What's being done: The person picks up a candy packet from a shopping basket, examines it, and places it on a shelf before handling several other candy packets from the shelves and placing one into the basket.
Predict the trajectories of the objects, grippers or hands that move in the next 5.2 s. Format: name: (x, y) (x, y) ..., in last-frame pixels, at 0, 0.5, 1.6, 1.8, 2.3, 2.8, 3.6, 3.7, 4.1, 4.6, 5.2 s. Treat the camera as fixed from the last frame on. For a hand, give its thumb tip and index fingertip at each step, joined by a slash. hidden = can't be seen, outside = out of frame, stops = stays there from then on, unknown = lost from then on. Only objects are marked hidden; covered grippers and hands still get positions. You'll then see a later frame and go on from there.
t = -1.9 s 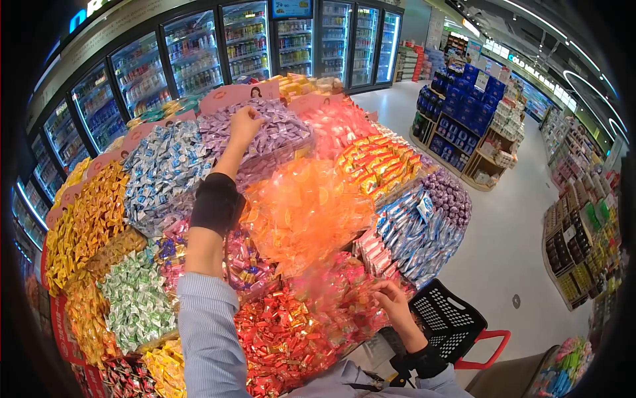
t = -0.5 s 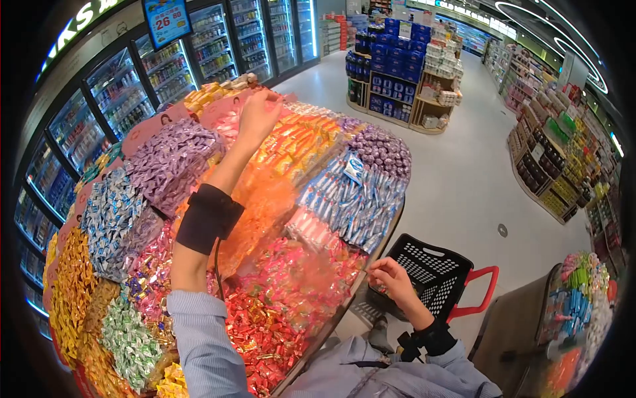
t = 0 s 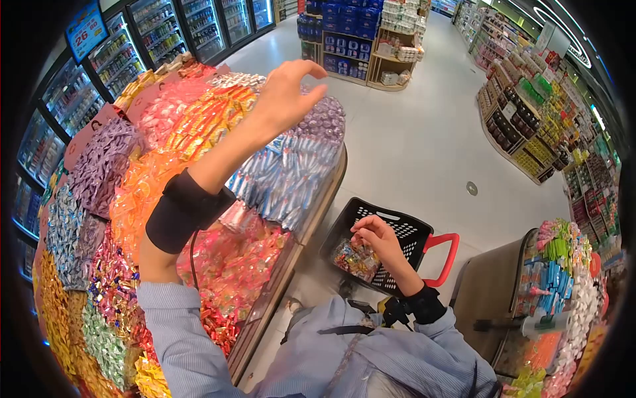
left hand: (324, 87)/(319, 74) (365, 166)/(363, 159) (339, 246)/(339, 244) (338, 247)/(338, 246) (338, 250)/(338, 249) (334, 250)/(334, 249) (340, 246)/(341, 246) stops
right hand: (362, 230)/(359, 228) (397, 219)/(394, 217) (355, 249)/(355, 250) (360, 252)/(360, 254) (362, 259)/(363, 259) (360, 262)/(360, 262) (362, 275)/(362, 275) (362, 276)/(363, 275) (362, 278)/(363, 275) (357, 277)/(356, 276) (354, 281)/(353, 281)

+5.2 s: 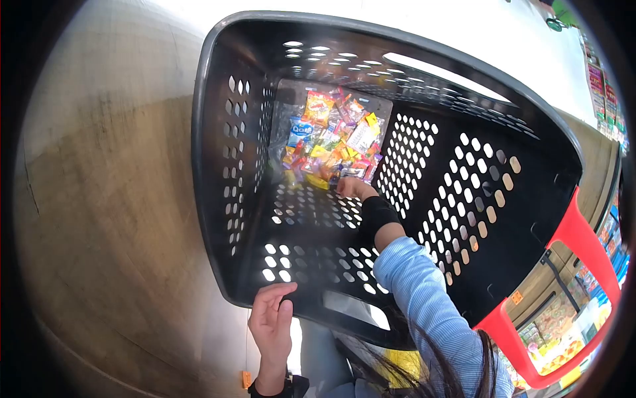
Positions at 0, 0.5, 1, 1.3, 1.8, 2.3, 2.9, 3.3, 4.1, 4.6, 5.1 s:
small orange-gold wrapped candy: (337, 187) (354, 188) (360, 270) outside hidden hidden hidden hidden outside outside outside
left hand: (290, 302)/(288, 289) (312, 376)/(311, 363) outside unknown
right hand: (341, 195)/(339, 191) (355, 193)/(353, 193) (364, 269)/(354, 264) outside unknown

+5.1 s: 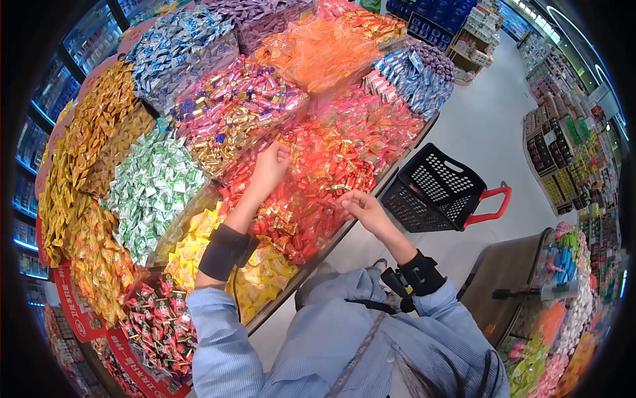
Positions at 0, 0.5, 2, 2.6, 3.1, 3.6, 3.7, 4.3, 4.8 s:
left hand: (290, 157)/(286, 152) (293, 155)/(289, 150) (469, 206)/(470, 196) (475, 183)/(474, 176) (454, 150)/(452, 146) (446, 158)/(444, 156) (443, 161)/(441, 158) (432, 170)/(432, 169) (431, 176)/(431, 175)
right hand: (344, 201)/(340, 202) (350, 198)/(345, 199) (483, 213)/(478, 212) (490, 195)/(486, 193) (466, 172)/(464, 171) (446, 183)/(444, 184) (443, 189)/(442, 190) (435, 204)/(433, 205) (429, 210)/(427, 210)

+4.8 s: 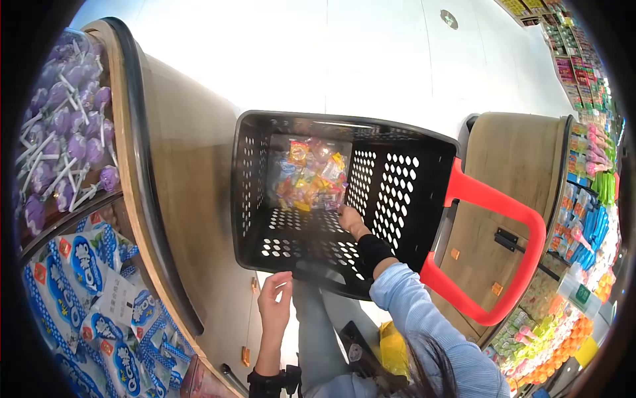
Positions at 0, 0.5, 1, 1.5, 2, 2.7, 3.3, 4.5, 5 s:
red and black candy packet: hidden hidden hidden hidden (317, 200) hidden hidden outside outside
left hand: (288, 283)/(287, 274) (281, 264)/(279, 258) (276, 245)/(275, 238) (272, 241)/(270, 234) (279, 280)/(277, 269) unknown
right hand: (342, 217)/(339, 212) (326, 211)/(324, 205) (312, 210)/(306, 200) (303, 207)/(299, 202) (311, 204)/(310, 201) unknown

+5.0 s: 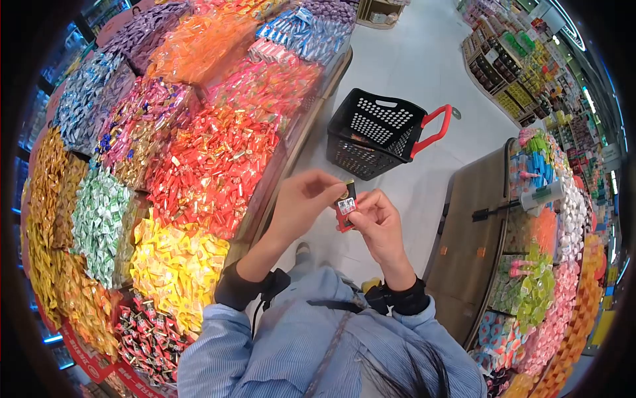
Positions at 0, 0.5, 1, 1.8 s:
red and black candy packet: (346, 207) (319, 294) (263, 348) (152, 352)
left hand: (340, 188)/(340, 187) (313, 297)/(309, 286) (255, 347)/(250, 340) (146, 352)/(143, 341)
right hand: (353, 215)/(359, 212) (329, 298)/(332, 294) (269, 350)/(270, 344) (155, 354)/(158, 352)

